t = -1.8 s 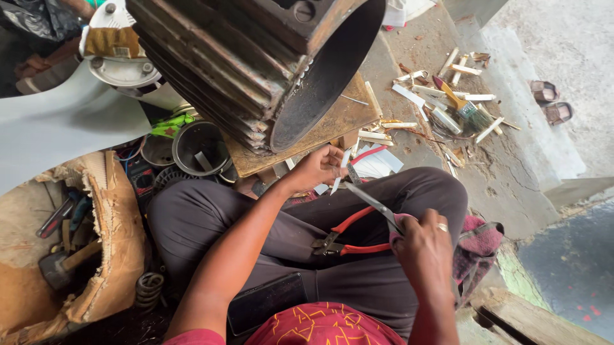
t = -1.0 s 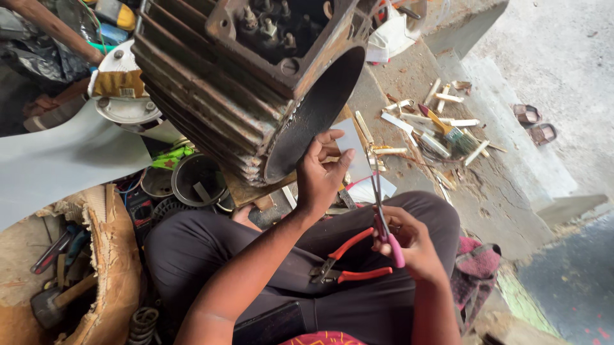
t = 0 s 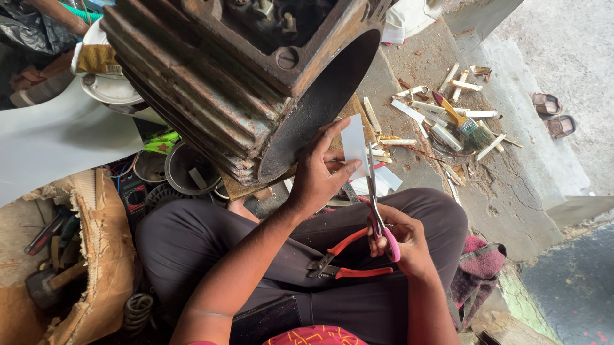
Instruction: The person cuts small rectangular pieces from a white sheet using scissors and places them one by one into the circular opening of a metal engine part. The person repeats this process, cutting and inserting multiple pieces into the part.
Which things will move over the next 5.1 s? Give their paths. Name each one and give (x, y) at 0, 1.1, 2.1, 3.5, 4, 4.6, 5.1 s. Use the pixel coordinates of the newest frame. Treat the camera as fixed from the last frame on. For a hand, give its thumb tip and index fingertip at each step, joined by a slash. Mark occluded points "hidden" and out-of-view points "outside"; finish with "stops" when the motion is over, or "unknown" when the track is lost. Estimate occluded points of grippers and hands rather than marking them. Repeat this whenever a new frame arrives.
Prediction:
pink-handled scissors: (376, 212) (374, 211) (373, 206) (374, 191) (416, 151) (408, 150) (395, 160)
small white rectangular sheet piece: (354, 147) (353, 147) (356, 154) (363, 174) (359, 160) (363, 159) (356, 168)
left hand: (358, 164)/(347, 118) (357, 165)/(346, 119) (359, 172)/(350, 124) (366, 189)/(361, 139) (355, 168)/(355, 146) (348, 157)/(343, 138) (344, 156)/(346, 152)
right hand: (375, 242)/(369, 204) (372, 240)/(368, 205) (370, 235)/(367, 202) (368, 222)/(368, 193) (383, 184)/(400, 155) (376, 177)/(390, 154) (364, 192)/(376, 166)

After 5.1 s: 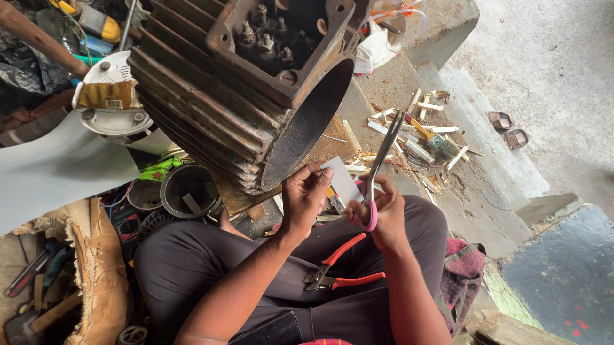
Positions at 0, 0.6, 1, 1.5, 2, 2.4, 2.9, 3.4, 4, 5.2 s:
pink-handled scissors: (375, 172) (374, 188) (349, 226) (348, 219) (347, 218) (348, 218) (351, 214) (354, 208) (364, 204) (374, 185)
small white rectangular sheet piece: (342, 182) (344, 155) (330, 152) (328, 152) (327, 152) (329, 153) (336, 161) (341, 168) (336, 163) (344, 184)
left hand: (330, 172)/(332, 169) (338, 180)/(341, 169) (335, 175)/(330, 166) (335, 175)/(328, 161) (335, 176)/(328, 159) (336, 176)/(330, 159) (342, 181)/(333, 161) (348, 187)/(339, 167) (343, 182)/(327, 154) (343, 182)/(333, 169)
right hand: (351, 204)/(360, 180) (352, 216)/(365, 184) (339, 256)/(341, 216) (336, 252)/(339, 211) (337, 251)/(339, 211) (337, 252)/(339, 210) (339, 247)/(342, 207) (341, 240)/(343, 206) (345, 236)/(354, 201) (347, 214)/(361, 190)

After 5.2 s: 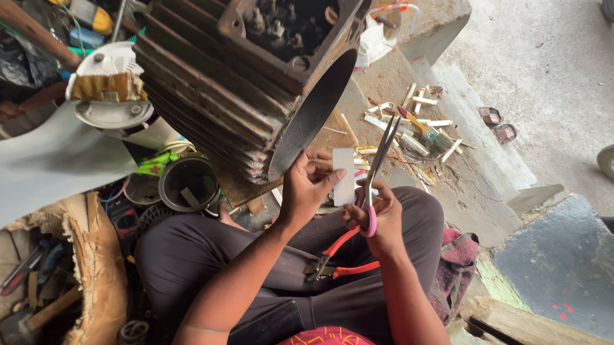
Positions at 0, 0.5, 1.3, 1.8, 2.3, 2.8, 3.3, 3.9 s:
pink-handled scissors: (372, 177) (374, 179) (349, 214) (350, 214) (350, 215) (350, 215) (349, 214) (353, 209)
small white rectangular sheet piece: (343, 176) (339, 172) (330, 149) (332, 150) (329, 149) (330, 150) (330, 151) (340, 161)
left hand: (342, 174)/(332, 161) (338, 168)/(328, 166) (341, 172)/(324, 139) (341, 173)/(325, 139) (340, 173)/(322, 140) (340, 173)/(323, 140) (340, 173)/(324, 140) (347, 181)/(334, 146)
right hand: (346, 206)/(359, 182) (346, 205)/(361, 180) (335, 242)/(337, 209) (336, 242)/(339, 206) (337, 245)/(339, 207) (336, 245)/(339, 207) (335, 245)/(339, 207) (339, 240)/(341, 205)

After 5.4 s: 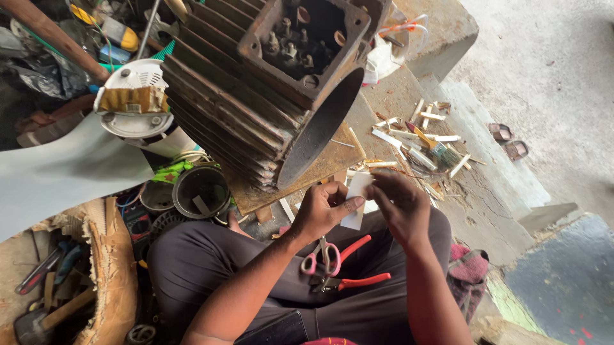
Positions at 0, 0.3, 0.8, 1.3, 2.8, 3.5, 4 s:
small white rectangular sheet piece: (356, 200) (347, 203) (344, 207) (343, 208) (345, 198) stops
left hand: (359, 201)/(350, 206) (350, 190)/(348, 186) (344, 186)/(345, 178) (343, 187)/(340, 179) (344, 187)/(342, 183) (342, 187)/(337, 185) (340, 184)/(338, 180)
right hand: (372, 191)/(375, 177) (357, 183)/(358, 175) (352, 190)/(352, 183) (350, 186)/(350, 182) (351, 188)/(352, 183) (346, 189)/(349, 186) (347, 184)/(350, 182)

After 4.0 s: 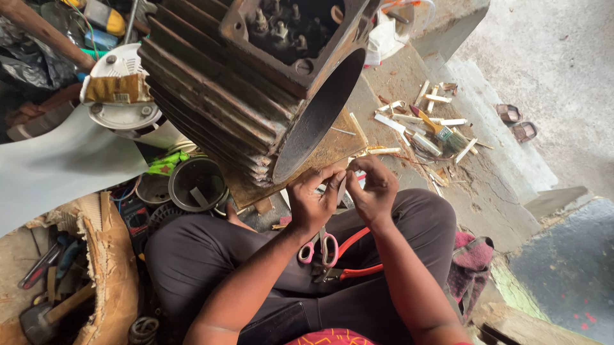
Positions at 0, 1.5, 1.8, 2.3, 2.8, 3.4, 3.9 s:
pink-handled scissors: (321, 234) (319, 231) (344, 229) (374, 196) (418, 147) (421, 163) (415, 168)
small white rectangular sheet piece: (342, 185) hidden hidden (346, 150) (338, 147) (339, 144) (338, 142)
left hand: (341, 173)/(339, 169) (348, 153)/(358, 144) (349, 157)/(360, 141) (341, 168)/(347, 152) stops
right hand: (348, 173)/(352, 170) (303, 223)/(304, 193) (322, 217)/(320, 197) (399, 188)/(396, 182) (384, 150)/(368, 147) (383, 160)/(369, 151) (376, 163)/(363, 152)

